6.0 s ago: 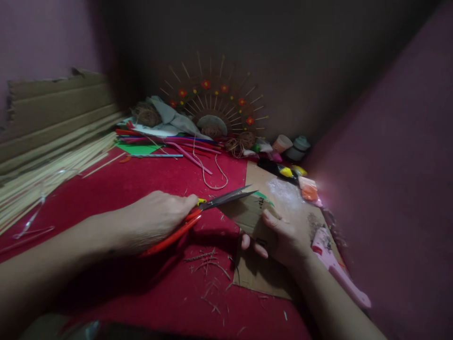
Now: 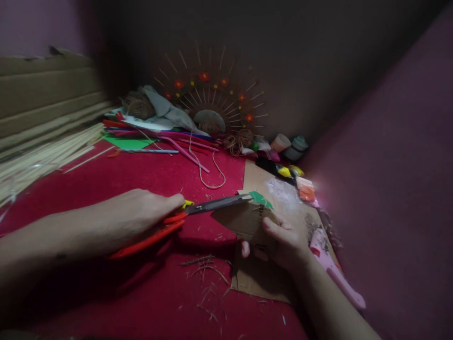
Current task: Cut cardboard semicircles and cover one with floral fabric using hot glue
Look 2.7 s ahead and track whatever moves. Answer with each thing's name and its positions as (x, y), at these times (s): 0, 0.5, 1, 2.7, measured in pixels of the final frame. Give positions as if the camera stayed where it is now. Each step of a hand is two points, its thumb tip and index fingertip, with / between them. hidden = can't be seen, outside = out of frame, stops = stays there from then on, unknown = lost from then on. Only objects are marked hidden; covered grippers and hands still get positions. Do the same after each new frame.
scissors with red and yellow handles: hidden (195, 186) (206, 193) (199, 207)
plain brown cardboard semicircle: (245, 221) (222, 217) (234, 239) (253, 229)
right hand: (262, 220)/(239, 218) (223, 236)/(224, 201) (232, 219)/(233, 208) (260, 206)/(257, 198)

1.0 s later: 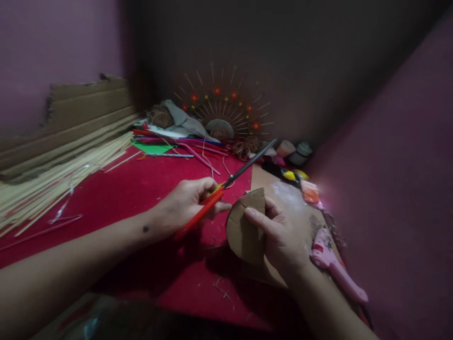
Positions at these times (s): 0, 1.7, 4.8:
scissors with red and yellow handles: (222, 189) (217, 201) hidden
plain brown cardboard semicircle: (246, 226) (261, 220) (263, 229)
left hand: (227, 208)/(213, 205) (213, 210)/(203, 214) unknown
right hand: (244, 209)/(244, 201) (267, 200)/(264, 194) (266, 206)/(258, 195)

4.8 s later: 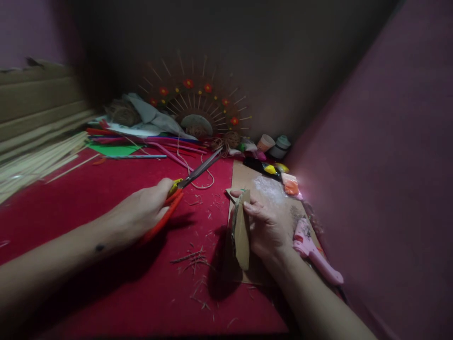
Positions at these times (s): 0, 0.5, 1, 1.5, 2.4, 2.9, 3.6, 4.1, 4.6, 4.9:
scissors with red and yellow handles: hidden (150, 179) (142, 182) (142, 182) (142, 182) (148, 182) (151, 173) (174, 200) (177, 204) (175, 204)
plain brown cardboard semicircle: (241, 230) (255, 230) (246, 227) (226, 207) (232, 203) (228, 205) (231, 205) (227, 206) (225, 210) (226, 210)
right hand: (243, 205)/(235, 193) (243, 204)/(228, 197) (235, 200)/(218, 207) (240, 208)/(231, 198) (242, 203)/(232, 189) (240, 207)/(231, 189) (242, 210)/(232, 194) (239, 204)/(230, 195) (237, 210)/(228, 199) (237, 209)/(227, 198)

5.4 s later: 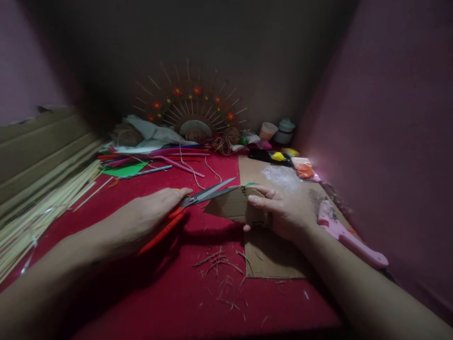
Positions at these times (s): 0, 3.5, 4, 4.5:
scissors with red and yellow handles: (182, 207) hidden (170, 203) (173, 203)
plain brown cardboard semicircle: (234, 205) (238, 200) (214, 228) (233, 214)
right hand: (249, 201)/(238, 193) (250, 199)/(241, 190) (213, 268)/(203, 221) (232, 211)/(236, 194)

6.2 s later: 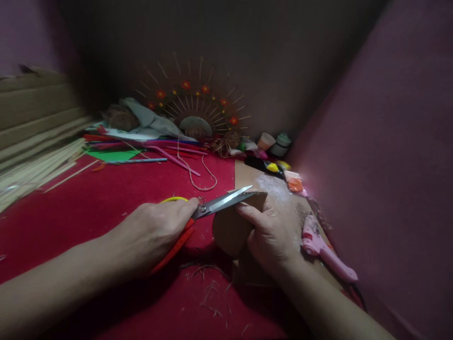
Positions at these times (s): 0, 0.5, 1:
scissors with red and yellow handles: (196, 213) (150, 182) (142, 190)
plain brown cardboard semicircle: (235, 224) (263, 219) (270, 217)
left hand: (186, 221)/(197, 216) (151, 185)/(137, 187) (252, 201)/(250, 207)
right hand: (238, 204)/(239, 196) (254, 187)/(251, 183) (248, 196)/(245, 206)

